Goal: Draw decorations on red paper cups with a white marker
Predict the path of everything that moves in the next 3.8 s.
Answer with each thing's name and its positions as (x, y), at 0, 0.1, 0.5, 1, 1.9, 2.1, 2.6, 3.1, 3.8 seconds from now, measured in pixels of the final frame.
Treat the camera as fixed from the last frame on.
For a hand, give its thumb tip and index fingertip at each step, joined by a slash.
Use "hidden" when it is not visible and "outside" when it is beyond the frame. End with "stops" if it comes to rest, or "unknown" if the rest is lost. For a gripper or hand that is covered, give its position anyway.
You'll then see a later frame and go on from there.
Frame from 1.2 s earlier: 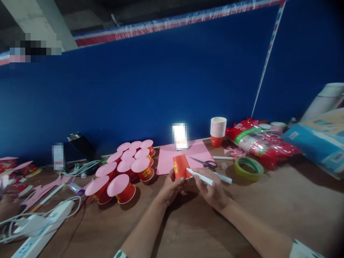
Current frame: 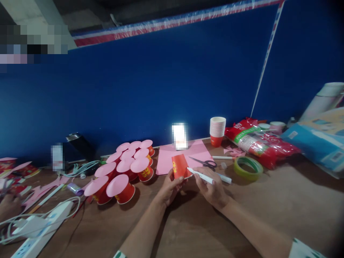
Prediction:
left hand: (183, 178)/(181, 166) (183, 178)/(181, 166) (183, 178)/(181, 167) (184, 178)/(182, 166) (184, 178)/(181, 165) (185, 178)/(181, 165) (184, 178)/(181, 166) (187, 180)/(183, 167) (189, 184)/(183, 168)

